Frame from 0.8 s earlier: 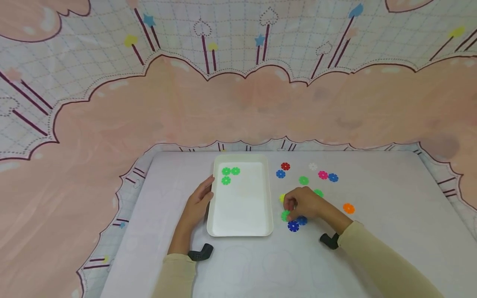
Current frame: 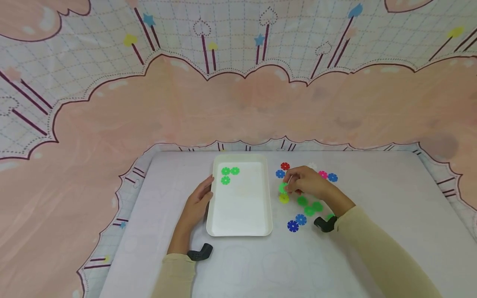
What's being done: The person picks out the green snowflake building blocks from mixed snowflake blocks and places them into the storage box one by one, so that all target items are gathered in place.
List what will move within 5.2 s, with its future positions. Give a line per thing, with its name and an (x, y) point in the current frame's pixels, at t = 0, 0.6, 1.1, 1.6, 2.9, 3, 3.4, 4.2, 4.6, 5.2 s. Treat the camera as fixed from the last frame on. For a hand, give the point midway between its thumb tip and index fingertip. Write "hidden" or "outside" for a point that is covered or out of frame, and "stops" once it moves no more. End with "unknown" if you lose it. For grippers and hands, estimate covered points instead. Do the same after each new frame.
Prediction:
green snowflake block: (283, 189) (258, 171) (243, 169) (235, 174) (234, 179) stops
right hand: (278, 187) (254, 169) (238, 169) (232, 173) (233, 178) (233, 178) (233, 178) (233, 178) (233, 177) (240, 170)

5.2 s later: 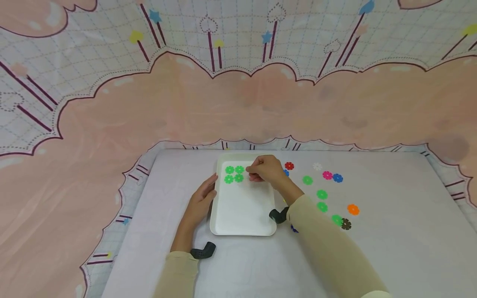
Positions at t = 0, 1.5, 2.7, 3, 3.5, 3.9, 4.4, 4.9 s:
green snowflake block: (308, 180) (307, 181) (308, 181) (308, 181) (304, 178) (294, 175) (279, 173) (263, 173)
right hand: (244, 169) (303, 178) (305, 179) (306, 179) (300, 176) (290, 174) (275, 171) (257, 171)

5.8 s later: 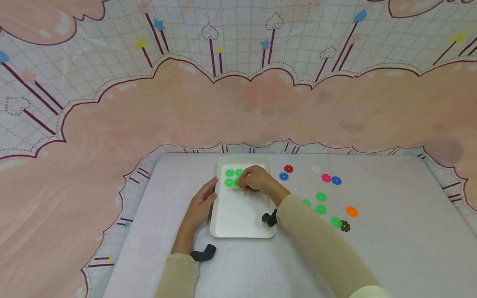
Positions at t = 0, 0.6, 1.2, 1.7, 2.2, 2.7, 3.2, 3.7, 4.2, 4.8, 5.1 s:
green snowflake block: (236, 185) (229, 191) stops
right hand: (233, 184) (228, 188) (228, 191) (228, 191) (228, 191) (228, 191) (228, 191) (229, 186) (240, 179) (273, 188) (290, 191)

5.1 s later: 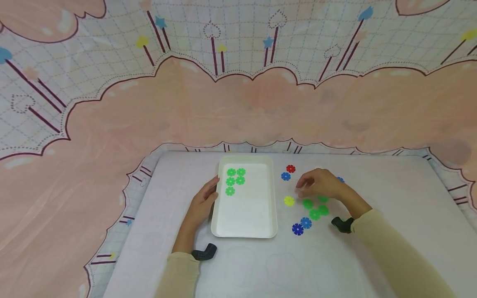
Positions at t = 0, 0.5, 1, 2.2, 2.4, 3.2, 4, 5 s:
green snowflake block: (323, 198) (323, 198) (323, 197) (324, 198) (325, 198) (322, 194) (289, 185) (247, 180)
right hand: (292, 192) (313, 196) (316, 197) (319, 198) (320, 197) (318, 192) (283, 183) (242, 180)

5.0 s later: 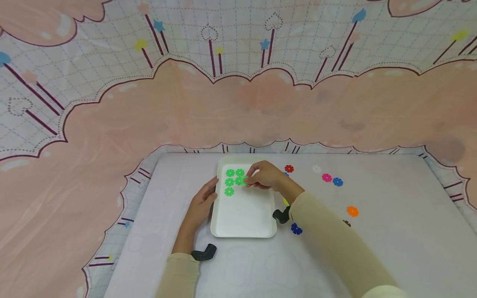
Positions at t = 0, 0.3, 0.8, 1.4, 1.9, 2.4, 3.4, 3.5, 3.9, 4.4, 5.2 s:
green snowflake block: (246, 180) (239, 185) (239, 189) stops
right hand: (241, 180) (236, 185) (237, 189) (236, 189) (236, 190) (237, 190) (253, 180) (261, 179) (296, 187) (319, 206) (326, 216)

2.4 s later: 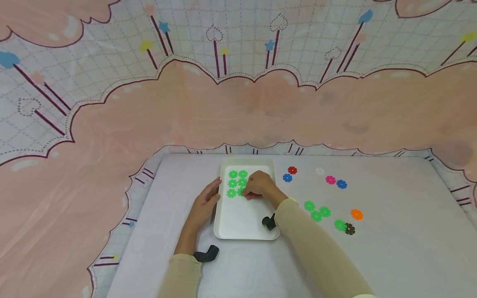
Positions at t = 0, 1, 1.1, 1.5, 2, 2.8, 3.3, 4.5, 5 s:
green snowflake block: (340, 225) (340, 225) (340, 225) (340, 225) (340, 225) (338, 219) (339, 218) (331, 206) (315, 197)
right hand: (239, 192) (256, 181) (264, 181) (299, 189) (323, 208) (330, 219) (331, 219) (324, 205) (307, 195)

